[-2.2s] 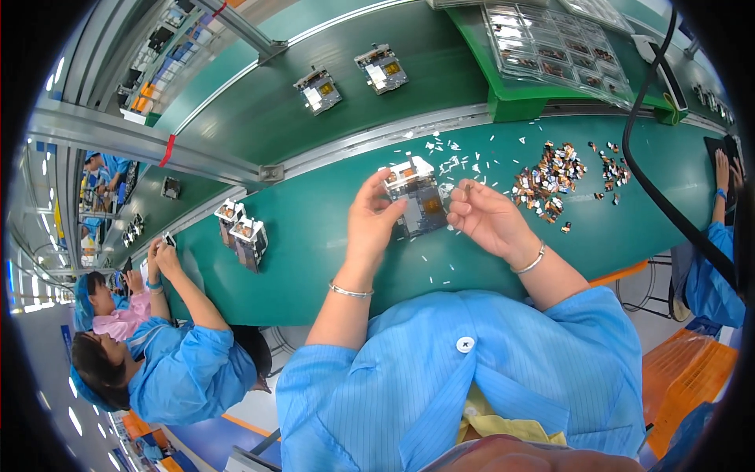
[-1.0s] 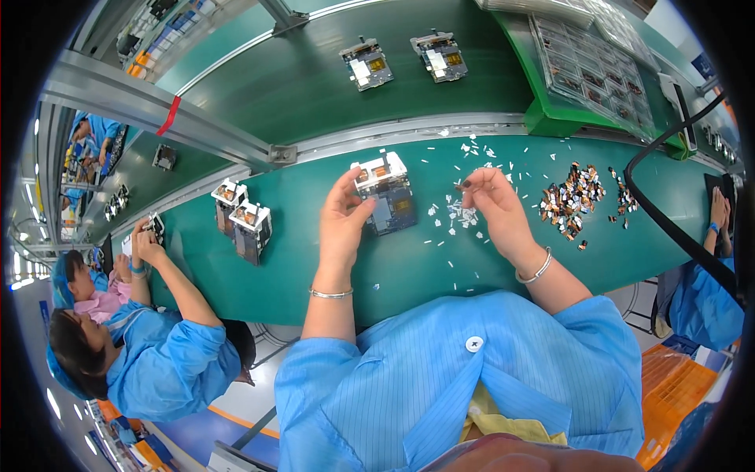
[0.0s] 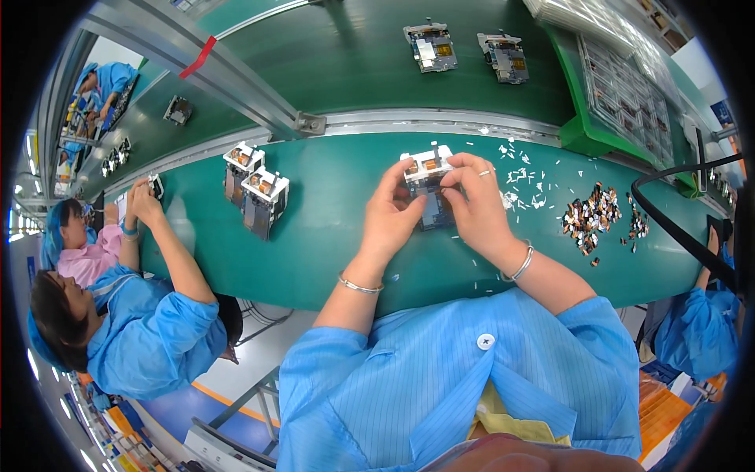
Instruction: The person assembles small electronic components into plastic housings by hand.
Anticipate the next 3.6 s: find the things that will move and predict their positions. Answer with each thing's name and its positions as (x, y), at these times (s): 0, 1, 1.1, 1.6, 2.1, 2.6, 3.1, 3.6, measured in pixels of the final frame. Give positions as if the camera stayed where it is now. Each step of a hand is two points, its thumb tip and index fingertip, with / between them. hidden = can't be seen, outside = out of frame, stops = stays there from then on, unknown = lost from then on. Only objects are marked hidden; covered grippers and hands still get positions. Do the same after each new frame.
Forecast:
white and grey plastic housing: (429, 185) (426, 186) (427, 185) (429, 187) (428, 185) (434, 187) (413, 113) (459, 47)
white and grey plastic housing: (504, 58) (504, 58) (504, 58) (504, 58) (504, 58) (504, 58) (504, 58) (548, 46)
left hand: (424, 199)/(410, 161) (425, 190)/(412, 160) (427, 192)/(417, 162) (426, 193)/(420, 164) (426, 190)/(419, 160) (426, 200)/(421, 162) (391, 132)/(372, 103) (455, 46)/(437, 13)
right hand: (447, 193)/(449, 183) (443, 187)/(441, 178) (443, 188)/(440, 178) (444, 187)/(441, 173) (441, 187)/(435, 165) (435, 193)/(432, 172) (517, 94)/(535, 75) (523, 81)/(558, 79)

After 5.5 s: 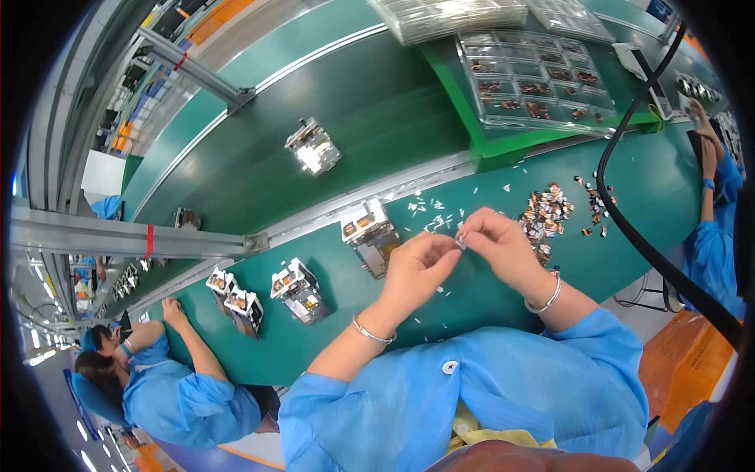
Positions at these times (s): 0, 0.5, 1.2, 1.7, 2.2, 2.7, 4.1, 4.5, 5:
white and grey plastic housing: (372, 237) (372, 237) (372, 237) (364, 234) (361, 235) (364, 235) (347, 152) stops
white and grey plastic housing: (300, 291) (300, 291) (300, 291) (300, 291) (300, 291) (300, 291) (347, 254) (366, 241) (366, 241)
small copper and black component: (460, 241) (429, 250) (421, 274) (382, 233) hidden hidden hidden hidden hidden
left hand: (453, 257)/(453, 248) (425, 263)/(425, 256) (412, 283)/(424, 286) (380, 254)/(357, 217) (378, 246)/(363, 216) (377, 236)/(363, 215) (350, 259)/(341, 238) (361, 256)/(346, 233) (412, 273)/(411, 253)
right hand: (464, 237)/(461, 238) (433, 259)/(438, 259) (429, 272)/(424, 266) (389, 235)/(385, 229) (387, 230)/(382, 227) (386, 231)/(378, 209) (423, 265)/(415, 259) (524, 222)/(524, 212) (512, 199)/(513, 194)

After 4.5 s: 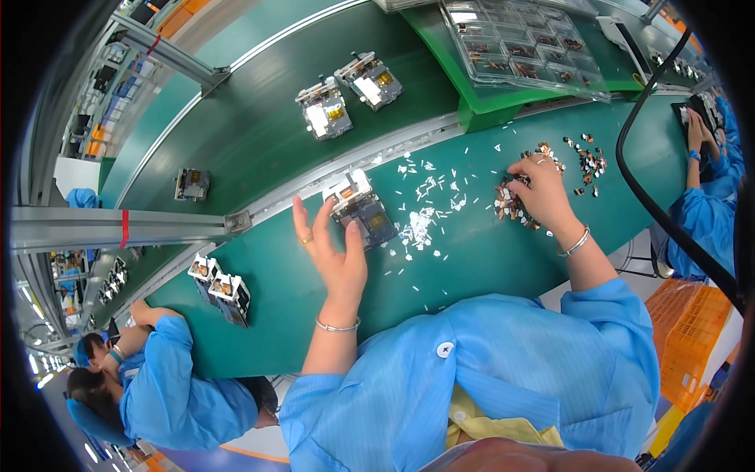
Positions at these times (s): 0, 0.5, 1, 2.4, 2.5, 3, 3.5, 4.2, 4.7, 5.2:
white and grey plastic housing: (360, 210) (360, 210) (360, 210) (360, 210) (360, 210) (352, 215) (340, 219) (338, 223) (323, 211) (325, 98)
white and grey plastic housing: (192, 184) (192, 184) (192, 184) (192, 184) (192, 184) (192, 184) (192, 184) (192, 184) (192, 184) (233, 147)
small copper and black component: hidden (498, 160) (475, 176) (423, 233) (422, 217) hidden hidden hidden hidden hidden
left hand: (352, 225)/(335, 201) (409, 237)/(408, 216) (444, 204)/(447, 198) (408, 238)/(413, 234) (403, 240)/(409, 238) (358, 230)/(333, 201) (362, 219)/(340, 191) (361, 214)/(352, 196) (352, 216)/(322, 189) (252, 156)/(213, 169)
right hand: (517, 185)/(516, 174) (503, 161)/(505, 156) (485, 184)/(483, 177) (442, 242)/(434, 238) (435, 238)/(427, 231) (382, 213)/(379, 207) (368, 207)/(363, 202) (374, 207)/(360, 191) (373, 189)/(362, 175) (389, 140)/(377, 133)

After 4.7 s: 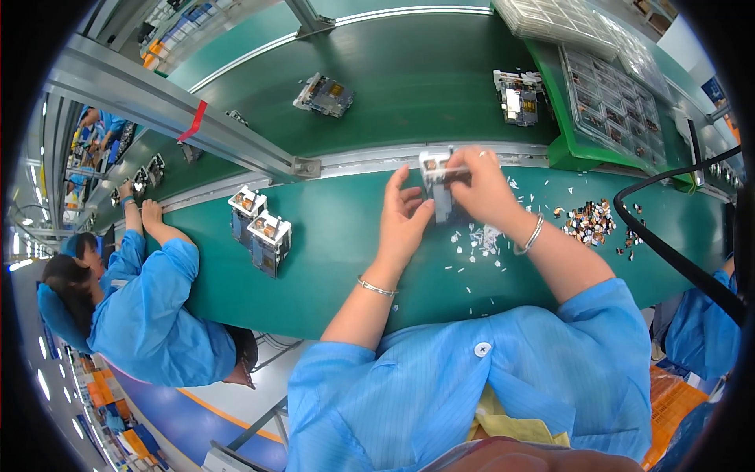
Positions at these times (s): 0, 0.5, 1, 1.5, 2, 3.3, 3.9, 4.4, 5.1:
white and grey plastic housing: (440, 184) (481, 86) (529, 100) stops
white and grey plastic housing: (324, 96) (333, 92) (369, 108) (430, 190) (430, 190) (430, 190) (422, 193) stops
small copper and black component: hidden hidden (557, 215) (501, 243) (480, 236) (481, 230) hidden hidden hidden
left hand: (432, 202)/(410, 166) (339, 109)/(293, 108) (358, 111)/(345, 99) (476, 249)/(484, 229) (470, 244)/(474, 237) (463, 244)/(465, 250) (424, 208)/(406, 170) (422, 197)/(408, 171) (421, 201)/(398, 170)
right hand: (459, 185)/(455, 168) (486, 147)/(479, 136) (565, 222)/(569, 216) (506, 248)/(505, 243) (484, 240)/(486, 245) (483, 239)/(487, 231) (436, 191)/(437, 188) (436, 192)/(435, 182) (438, 189)/(433, 173)

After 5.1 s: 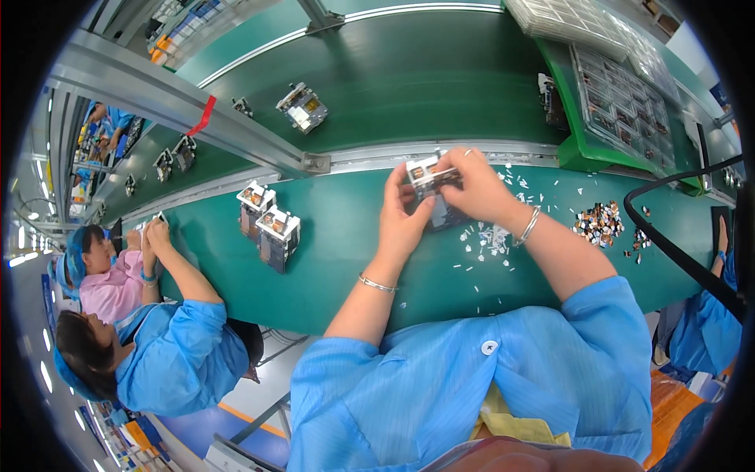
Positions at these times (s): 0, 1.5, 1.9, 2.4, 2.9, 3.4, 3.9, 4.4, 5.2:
white and grey plastic housing: (434, 190) (524, 89) stops
white and grey plastic housing: (302, 107) (302, 107) (302, 107) (302, 107) (302, 107) (427, 199) (407, 198) (415, 199) (435, 186)
small copper and black component: hidden (574, 208) (511, 238) (486, 235) (493, 240) hidden hidden hidden hidden
left hand: (431, 199)/(408, 167) (466, 233)/(459, 201) (498, 240)/(505, 249) (484, 242)/(484, 240) (474, 236)/(477, 247) (416, 214)/(405, 170) (421, 204)/(407, 172) (420, 197)/(411, 177) (409, 194)/(384, 167)
right hand: (448, 187)/(443, 171) (576, 207)/(575, 207) (517, 233)/(513, 233) (497, 239)/(499, 232) (500, 247)/(498, 237) (443, 205)/(445, 200) (430, 194)/(431, 190) (430, 197)/(429, 185) (442, 186)/(440, 172)

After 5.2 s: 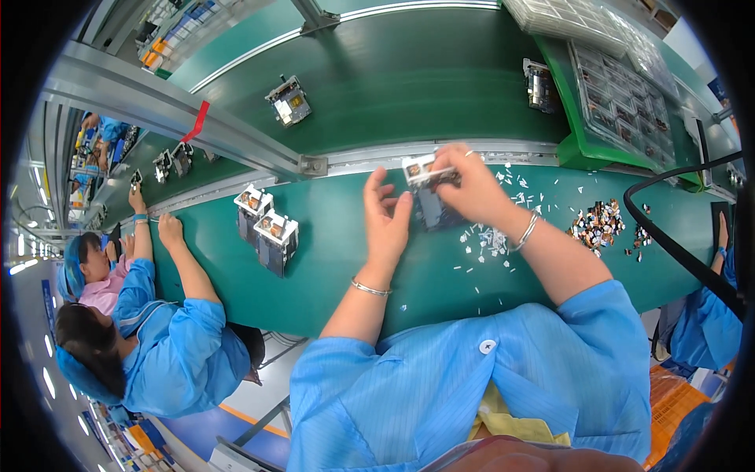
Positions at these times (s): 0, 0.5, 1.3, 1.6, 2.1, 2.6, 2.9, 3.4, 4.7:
white and grey plastic housing: (433, 190) (477, 91) (527, 102) stops
white and grey plastic housing: (288, 101) (296, 92) (422, 181) (428, 196) stops
small copper and black component: hidden hidden hidden hidden (508, 238) (488, 208) (488, 211) hidden hidden
left hand: (407, 196)/(382, 168) (331, 107)/(293, 91) (426, 215)/(388, 173) (433, 238)/(413, 204) (500, 232)/(504, 244) (490, 241)/(492, 242) (475, 256)/(477, 257) (485, 257)/(483, 252) (419, 204)/(409, 163)
right hand: (440, 187)/(438, 172) (492, 136)/(477, 123) (585, 221)/(588, 215) (585, 216)/(589, 210) (517, 248)/(516, 240) (537, 225)/(539, 219) (496, 213)/(501, 207) (534, 239)/(539, 237) (499, 237)/(499, 232)

